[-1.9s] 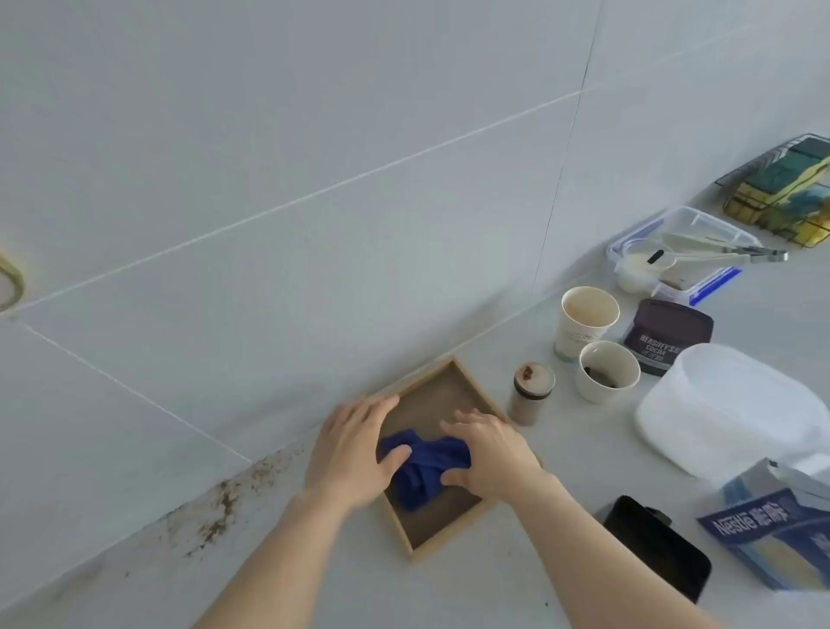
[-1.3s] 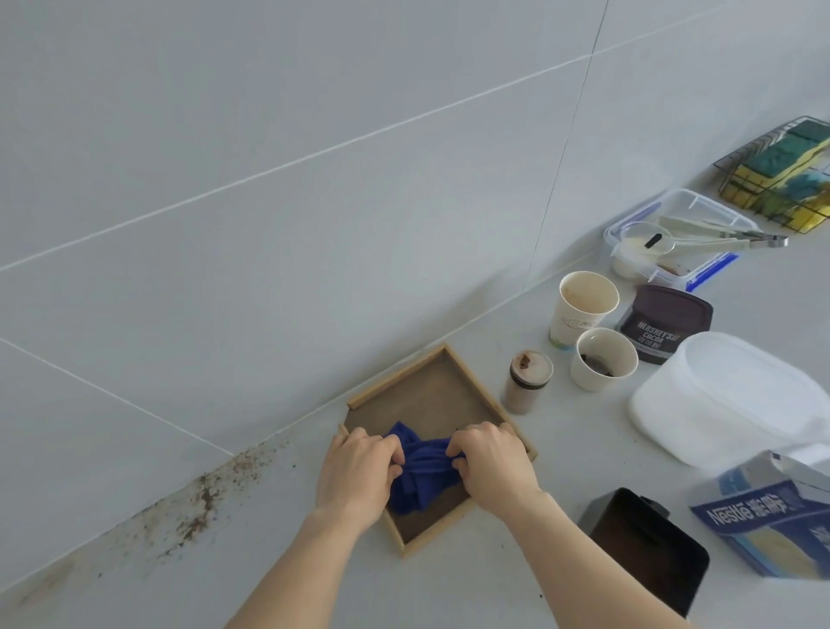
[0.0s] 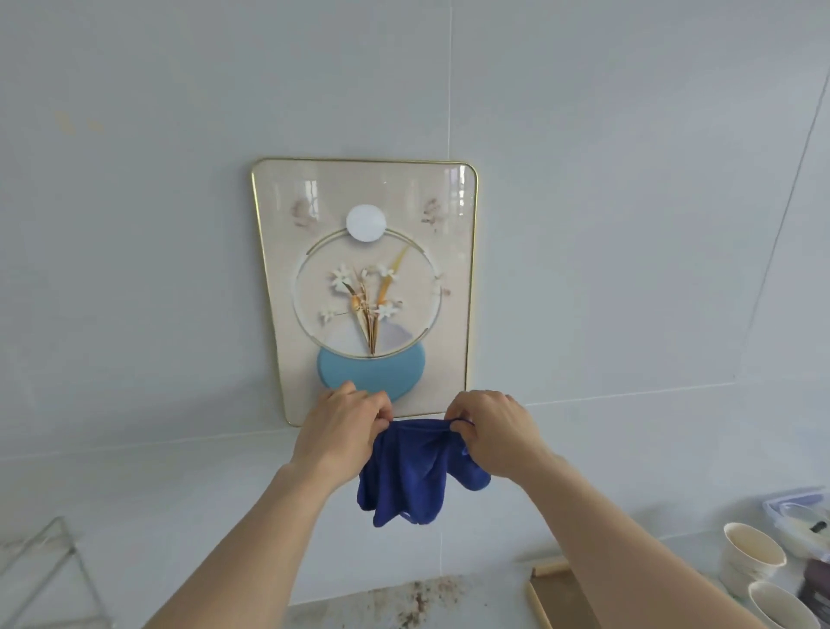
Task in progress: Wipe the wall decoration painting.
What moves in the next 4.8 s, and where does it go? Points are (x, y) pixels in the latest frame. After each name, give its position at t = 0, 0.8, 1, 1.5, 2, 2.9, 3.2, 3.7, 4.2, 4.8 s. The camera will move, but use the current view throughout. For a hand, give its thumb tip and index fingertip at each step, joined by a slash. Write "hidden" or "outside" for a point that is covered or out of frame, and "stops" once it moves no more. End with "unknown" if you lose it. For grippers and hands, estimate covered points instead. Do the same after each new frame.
blue rag: (415, 469) (386, 415) (417, 393) (454, 348) (446, 248) (462, 312) (472, 358) (455, 257) (441, 208) (414, 218)
left hand: (383, 408)/(388, 415) (379, 350)/(382, 354) (384, 324)/(388, 325) (407, 336)/(406, 304) (397, 285)/(382, 241) stops
right hand: (466, 415)/(451, 418) (406, 338)/(385, 332) (424, 303)/(395, 313) (464, 301)/(460, 286) (451, 257)/(435, 235) (451, 320)/(425, 302) (472, 363)/(445, 369) (467, 210)/(463, 194) (449, 194)/(442, 163) (413, 228)/(403, 203)

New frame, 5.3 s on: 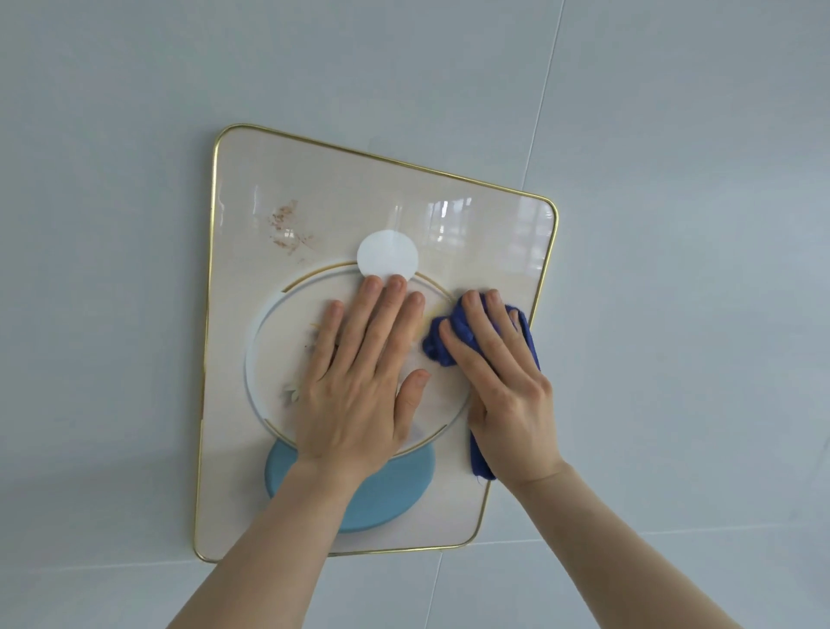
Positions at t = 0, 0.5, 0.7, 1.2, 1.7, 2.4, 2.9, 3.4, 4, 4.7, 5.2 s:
blue rag: (475, 340) (525, 464) (563, 613) (468, 306) (322, 218) (249, 196) (263, 217) (306, 319) (331, 482) (342, 530) (418, 413)
left hand: (416, 358)/(406, 292) (420, 358)/(406, 293) (425, 361)/(411, 296) (254, 263)/(223, 183) (235, 267)/(211, 192) (211, 269)/(192, 198) (217, 272)/(206, 203) (225, 274)/(217, 204) (235, 275)/(214, 208) (239, 274)/(213, 207) (335, 412)/(313, 308)
right hand: (498, 361)/(454, 322) (561, 490)/(505, 482) (563, 515)/(504, 516) (526, 235)/(511, 191) (338, 207)/(340, 152) (233, 216)/(232, 169) (247, 230)/(240, 195) (285, 333)/(268, 307) (355, 496)/(305, 476) (368, 554)/(317, 536) (426, 432)/(405, 402)

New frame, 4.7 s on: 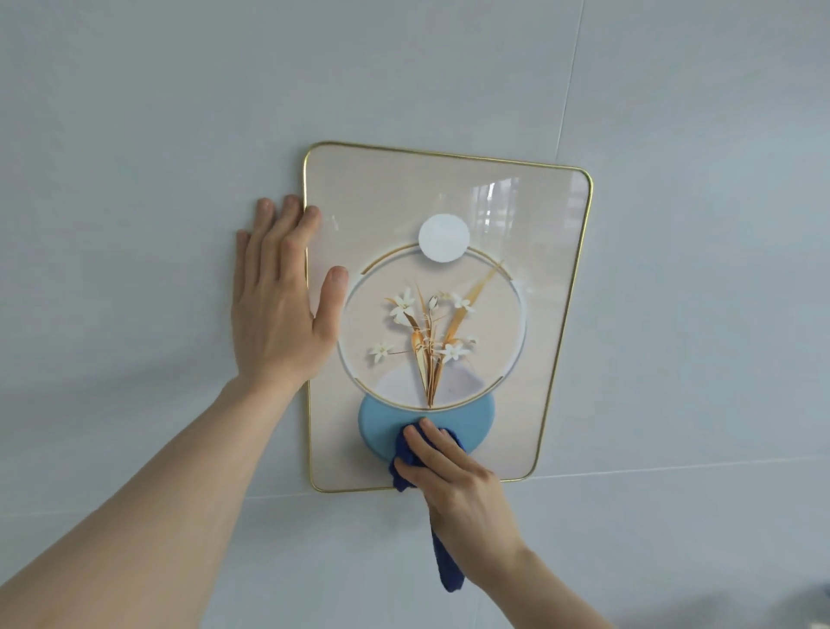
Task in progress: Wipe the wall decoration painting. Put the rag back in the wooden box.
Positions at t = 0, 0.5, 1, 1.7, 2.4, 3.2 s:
blue rag: (420, 464) (477, 366) (459, 517) (505, 568) outside outside
left hand: (330, 262)/(304, 209) (411, 367)/(389, 284) (410, 394)/(391, 304) (439, 429)/(434, 371) (445, 467)/(456, 461) (662, 595)/(665, 598)
right hand: (443, 481)/(400, 469) (484, 381)/(465, 357) (467, 497)/(448, 473) (527, 478)/(515, 472) (604, 487)/(587, 478) (797, 596)/(785, 577)

